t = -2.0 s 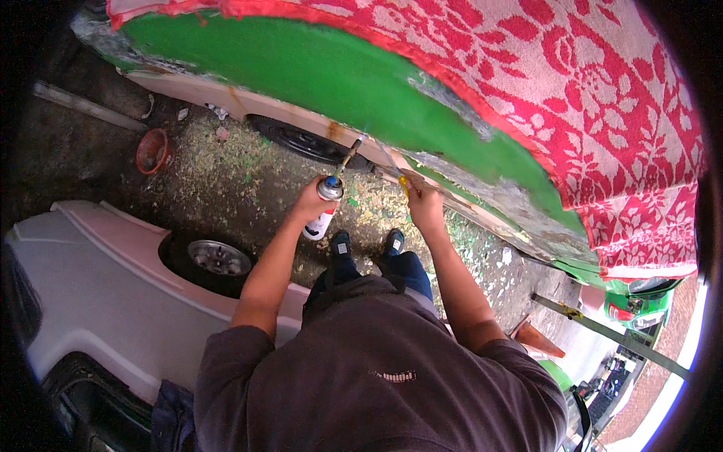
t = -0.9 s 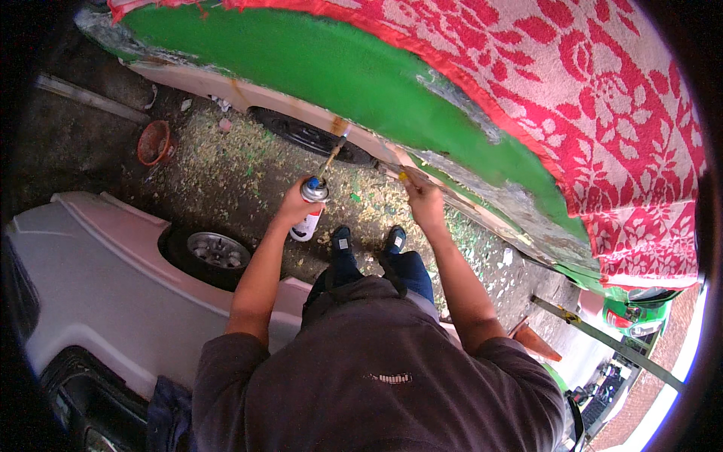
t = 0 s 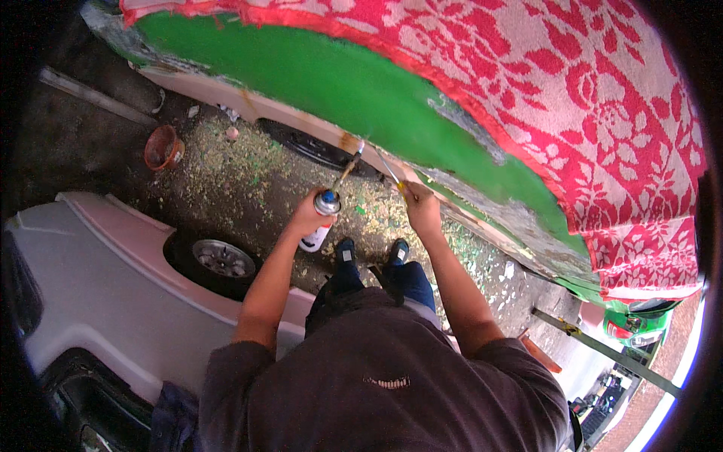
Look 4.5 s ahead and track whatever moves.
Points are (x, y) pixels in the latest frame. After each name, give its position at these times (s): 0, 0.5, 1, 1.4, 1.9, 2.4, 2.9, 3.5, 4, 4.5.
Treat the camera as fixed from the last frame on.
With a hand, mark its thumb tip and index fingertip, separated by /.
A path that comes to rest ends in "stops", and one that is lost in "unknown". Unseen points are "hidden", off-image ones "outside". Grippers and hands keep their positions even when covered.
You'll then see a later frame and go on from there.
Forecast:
yellow-handled screwdriver: (399, 183) (406, 195) (409, 190) (398, 188) (405, 190) (407, 186) (407, 188) (414, 196) stops
right hand: (407, 187)/(407, 178) (413, 205)/(414, 195) (413, 197)/(413, 188) (405, 195)/(404, 183) (415, 197)/(414, 185) (413, 193)/(413, 185) (411, 194)/(411, 184) (420, 204)/(420, 194) stops

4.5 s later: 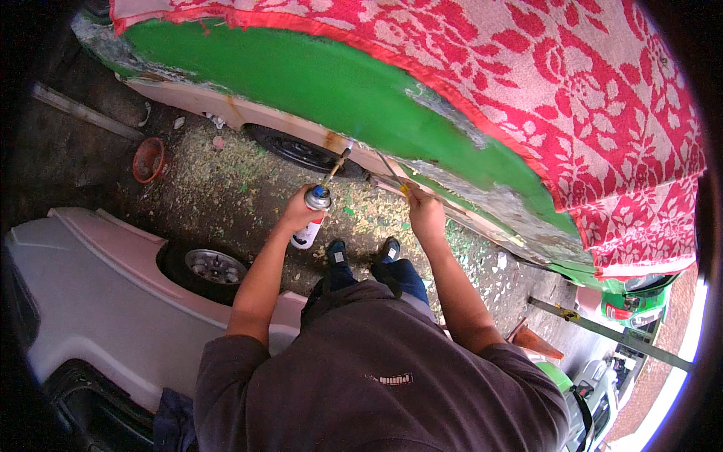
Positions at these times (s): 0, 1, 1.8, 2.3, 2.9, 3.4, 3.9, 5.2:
gas canister blowtorch: (317, 202) (312, 202) (314, 202) (314, 207) (309, 207) (331, 200) (334, 199) (310, 208)
yellow-handled screwdriver: (402, 185) (392, 177) (386, 177) (395, 185) (401, 190) (420, 201) (423, 203) (388, 182)
left hand: (325, 214)/(318, 190) (320, 213)/(311, 189) (322, 213)/(314, 187) (323, 220)/(315, 195) (317, 218)/(309, 193) (336, 209)/(331, 187) (342, 210)/(337, 188) (319, 220)/(309, 196)
right hand: (409, 194)/(407, 184) (401, 185)/(399, 177) (395, 185)/(393, 177) (403, 193)/(403, 184) (403, 202)/(408, 190) (423, 217)/(424, 208) (423, 220)/(426, 214) (390, 193)/(392, 177)

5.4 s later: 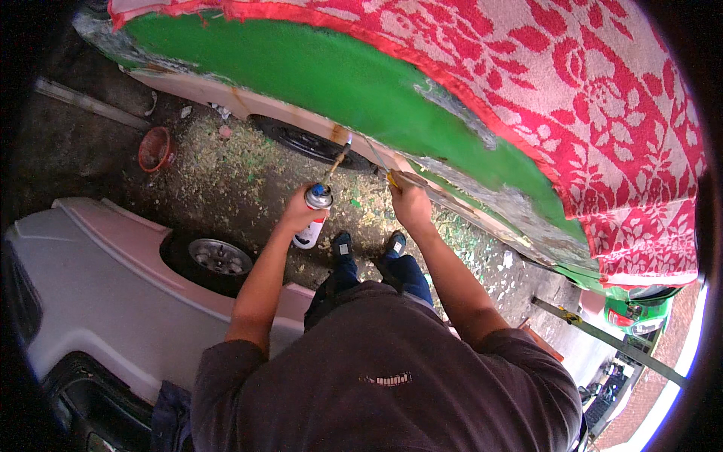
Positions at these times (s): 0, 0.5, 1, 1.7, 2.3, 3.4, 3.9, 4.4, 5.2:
gas canister blowtorch: (319, 201) (322, 194) (320, 191) (316, 183) (312, 178) (314, 178) (320, 181) (325, 184) (336, 190)
yellow-handled screwdriver: (389, 175) (395, 179) (406, 183) (418, 189) (415, 189) (417, 192) (419, 194) (419, 195) (427, 198)
left hand: (326, 213)/(318, 187) (331, 204)/(322, 182) (329, 199)/(318, 179) (326, 192)/(316, 172) (322, 186)/(311, 169) (324, 185)/(314, 168) (330, 190)/(322, 172) (334, 194)/(325, 175) (344, 200)/(336, 182)
right hand: (393, 185)/(395, 169) (398, 194)/(399, 177) (407, 195)/(411, 178) (418, 202)/(428, 190) (416, 204)/(424, 192) (418, 206)/(426, 196) (419, 208)/(427, 197) (421, 209)/(428, 198) (427, 212)/(435, 202)

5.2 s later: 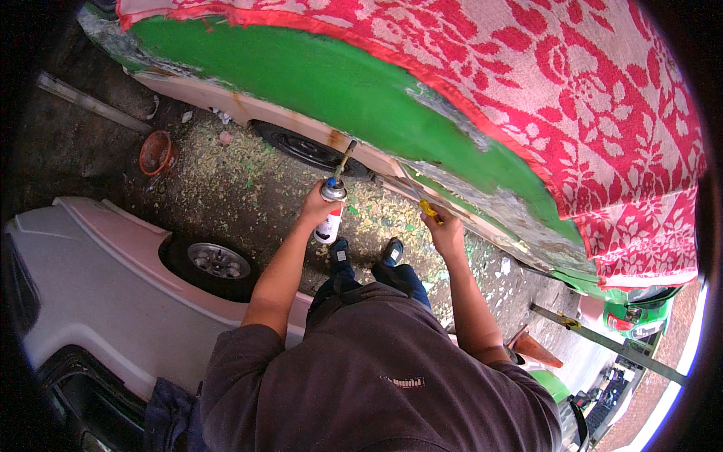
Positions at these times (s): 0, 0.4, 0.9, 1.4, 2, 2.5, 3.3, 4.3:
gas canister blowtorch: (333, 194) (334, 200) (315, 214) (314, 215) (319, 215) (319, 211) (317, 212) (324, 209)
yellow-handled screwdriver: (423, 202) (410, 199) (384, 184) (373, 177) (391, 187) (394, 187) (386, 180) (391, 190)
left hand: (341, 204)/(334, 187) (342, 212)/(335, 192) (325, 224)/(313, 199) (324, 226)/(314, 198) (327, 225)/(318, 199) (328, 220)/(318, 194) (325, 223)/(316, 199) (332, 221)/(326, 198)
right hand: (423, 216)/(430, 206) (408, 210)/(416, 199) (386, 194)/(389, 180) (375, 188)/(380, 177) (388, 192)/(391, 180) (393, 193)/(397, 180) (383, 186)/(386, 175) (393, 195)/(396, 185)

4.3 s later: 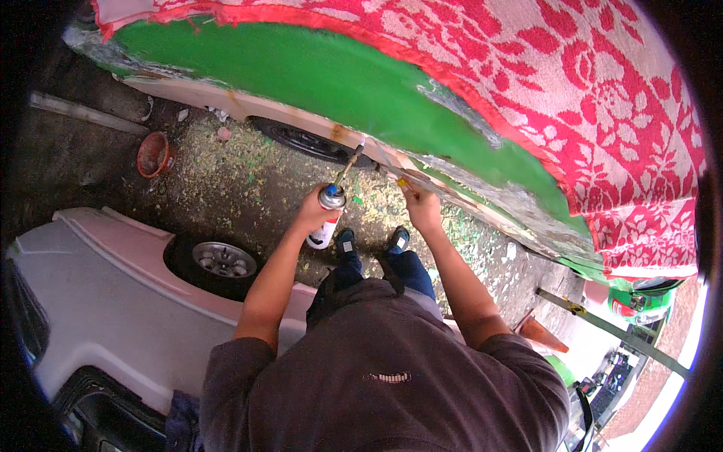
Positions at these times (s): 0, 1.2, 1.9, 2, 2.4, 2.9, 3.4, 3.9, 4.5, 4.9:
gas canister blowtorch: (331, 201) (324, 205) (322, 203) (324, 204) (324, 204) (324, 202) (328, 197) (332, 192) (333, 189) (318, 192)
left hand: (340, 214)/(333, 190) (331, 215)/(323, 191) (332, 214)/(326, 193) (332, 215)/(327, 194) (330, 214)/(323, 192) (333, 213)/(324, 188) (338, 208)/(329, 185) (339, 203)/(333, 180) (341, 199)/(334, 177) (329, 202)/(320, 181)

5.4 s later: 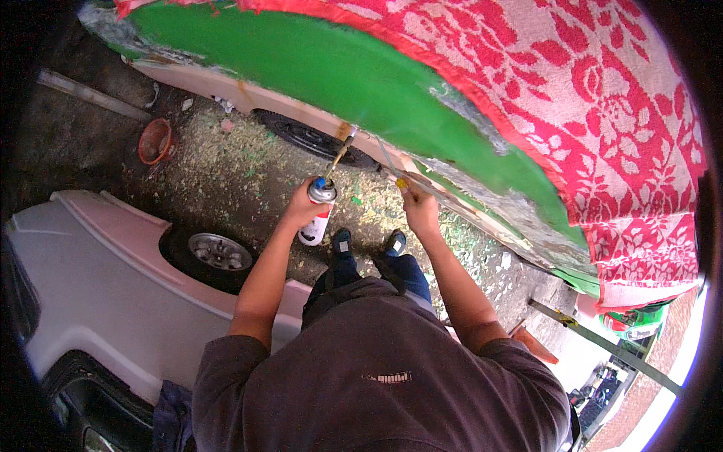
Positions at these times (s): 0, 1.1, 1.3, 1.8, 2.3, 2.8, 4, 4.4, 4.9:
gas canister blowtorch: (322, 195) (325, 194) (316, 194) (313, 180) (308, 174) (306, 170) (304, 169) (309, 170) (339, 192)
yellow-handled screwdriver: (399, 180) (400, 167) (396, 173) (386, 175) (379, 167) (381, 172) (381, 171) (404, 185) (452, 210)
left hand: (330, 206)/(324, 182) (331, 206)/(325, 181) (323, 207)/(316, 179) (315, 195)/(317, 167) (308, 189)/(314, 164) (306, 188)/(313, 163) (306, 185)/(313, 158) (310, 185)/(317, 161) (342, 205)/(344, 180)
right hand: (398, 186)/(400, 175) (403, 177)/(405, 167) (398, 192)/(399, 172) (385, 193)/(393, 176) (376, 176)/(382, 171) (380, 182)/(386, 175) (376, 184)/(387, 176) (401, 197)/(408, 189) (454, 224)/(455, 212)

